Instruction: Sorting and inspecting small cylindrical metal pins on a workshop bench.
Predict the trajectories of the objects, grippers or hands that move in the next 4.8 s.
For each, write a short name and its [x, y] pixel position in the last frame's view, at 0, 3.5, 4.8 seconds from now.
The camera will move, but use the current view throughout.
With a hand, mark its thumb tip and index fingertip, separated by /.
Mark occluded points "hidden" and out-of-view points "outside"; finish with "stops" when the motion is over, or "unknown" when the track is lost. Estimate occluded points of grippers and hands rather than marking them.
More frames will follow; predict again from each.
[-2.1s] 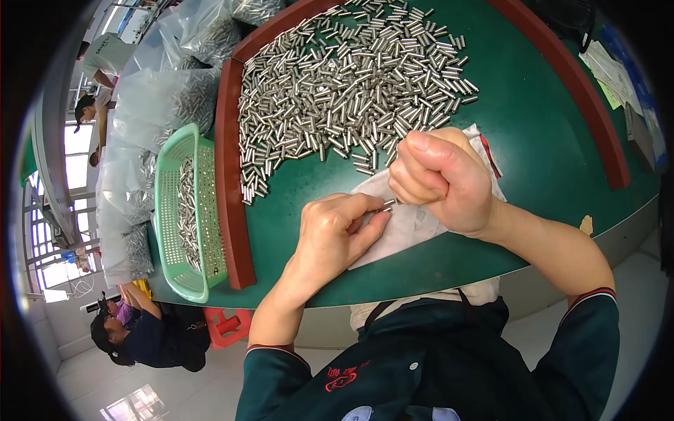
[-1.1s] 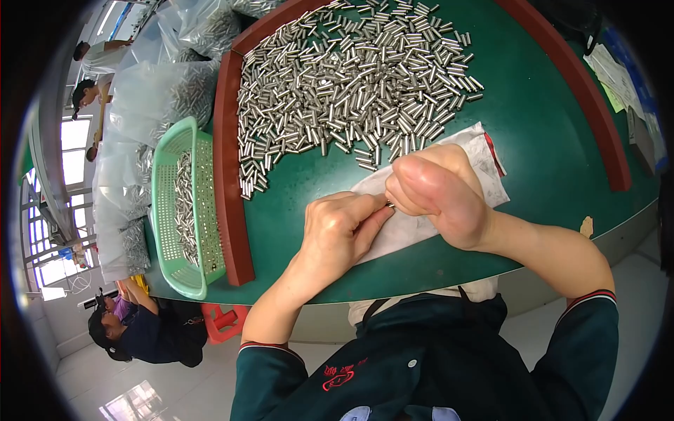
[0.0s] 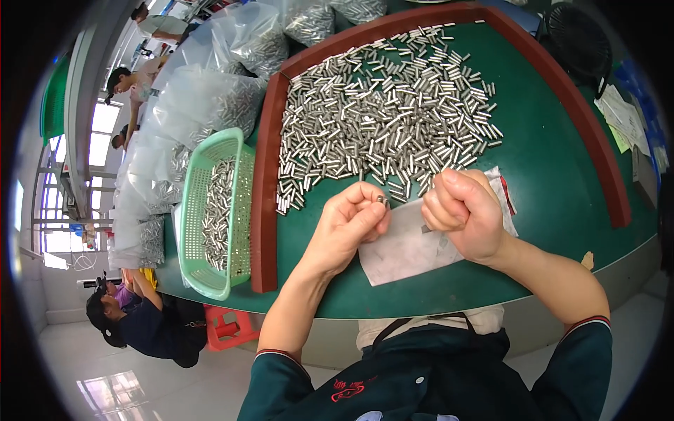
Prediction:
left hand: [380, 206]/[382, 206] [330, 169]/[345, 187] [353, 187]/[358, 185]

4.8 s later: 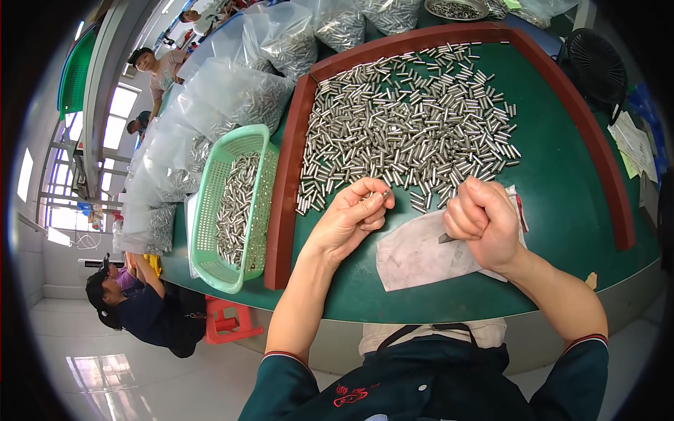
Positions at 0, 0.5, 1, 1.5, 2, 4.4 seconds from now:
small steel pin: [383, 195] [384, 199] [424, 235] [429, 239] [430, 240] hidden
left hand: [377, 194]/[382, 193] [376, 199]/[382, 196] [419, 233]/[416, 229] [419, 243]/[416, 238] [418, 244]/[416, 241] [372, 188]/[373, 183]

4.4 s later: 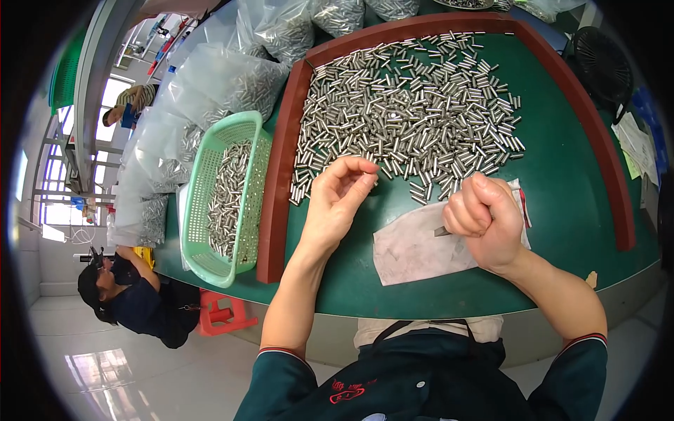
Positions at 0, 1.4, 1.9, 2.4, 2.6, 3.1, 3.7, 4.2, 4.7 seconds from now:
small steel pin: hidden hidden [385, 180] [380, 182] [378, 184] [424, 232] [425, 233] [425, 232] [374, 184]
left hand: [369, 178]/[371, 172] [372, 176]/[373, 167] [379, 184]/[379, 178] [373, 182]/[382, 178] [372, 183]/[381, 180] [414, 237]/[409, 234] [414, 237]/[410, 235] [416, 237]/[411, 235] [364, 182]/[370, 183]

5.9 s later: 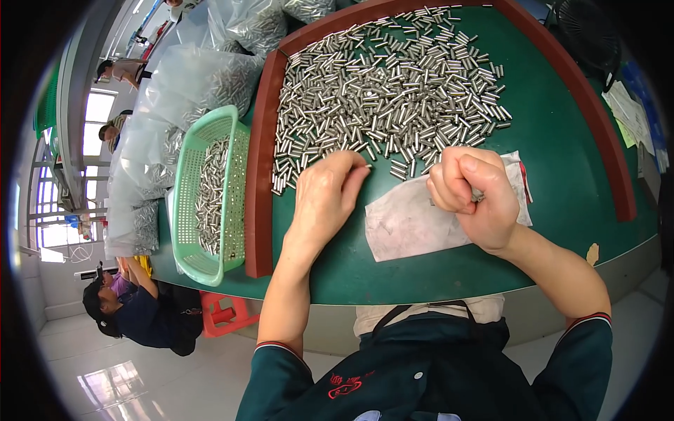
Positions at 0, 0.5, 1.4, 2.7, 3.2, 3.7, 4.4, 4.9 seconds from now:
small steel pin: [369, 166] [416, 202] [416, 201] hidden hidden hidden hidden hidden
small steel pin: hidden hidden hidden [394, 181] [415, 201] [416, 201] [415, 200] [363, 168]
left hand: [361, 170]/[358, 167] [406, 207]/[400, 202] [406, 207]/[400, 205] [383, 185]/[379, 183] [403, 206]/[400, 204] [405, 208]/[398, 204] [407, 206]/[398, 207] [354, 163]/[366, 160]
right hand: [460, 159]/[469, 201] [471, 135]/[475, 190] [453, 138]/[461, 190] [455, 139]/[468, 187] [463, 130]/[471, 183] [464, 132]/[471, 184] [444, 149]/[456, 197] [456, 134]/[468, 182]

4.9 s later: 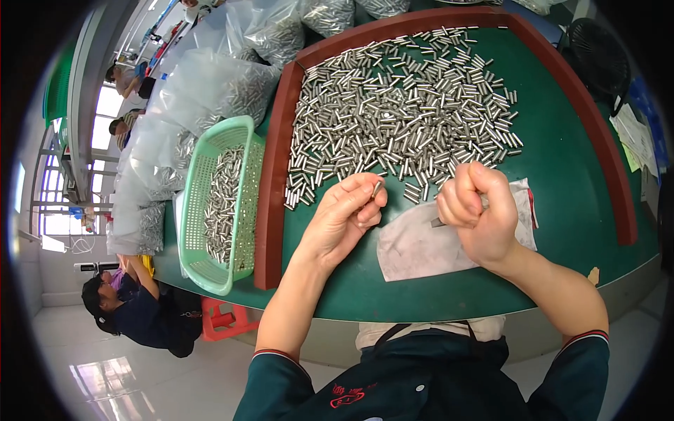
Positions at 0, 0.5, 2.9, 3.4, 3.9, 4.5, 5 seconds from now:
left hand: [367, 184]/[379, 181] [334, 163]/[352, 185] [359, 172]/[374, 180] [355, 169]/[361, 200] [406, 199]/[403, 193] [404, 190]/[376, 192] [387, 195]/[374, 194]

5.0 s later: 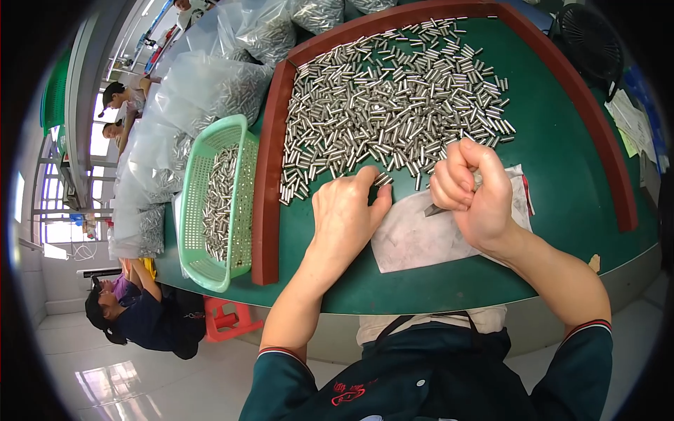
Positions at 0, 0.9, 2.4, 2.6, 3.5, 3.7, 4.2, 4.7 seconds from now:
small steel pin: hidden [376, 177] [411, 214] [409, 215] [409, 215] [410, 216] [406, 217] [404, 215]
left hand: [380, 188]/[368, 188] [369, 184]/[367, 179] [410, 222]/[408, 214] stops
right hand: [458, 144]/[471, 186] [456, 145]/[470, 185] [461, 146]/[472, 186] [467, 151]/[476, 202] [461, 154]/[472, 201] [460, 155]/[472, 201] [437, 174]/[451, 211] [442, 165]/[461, 203]

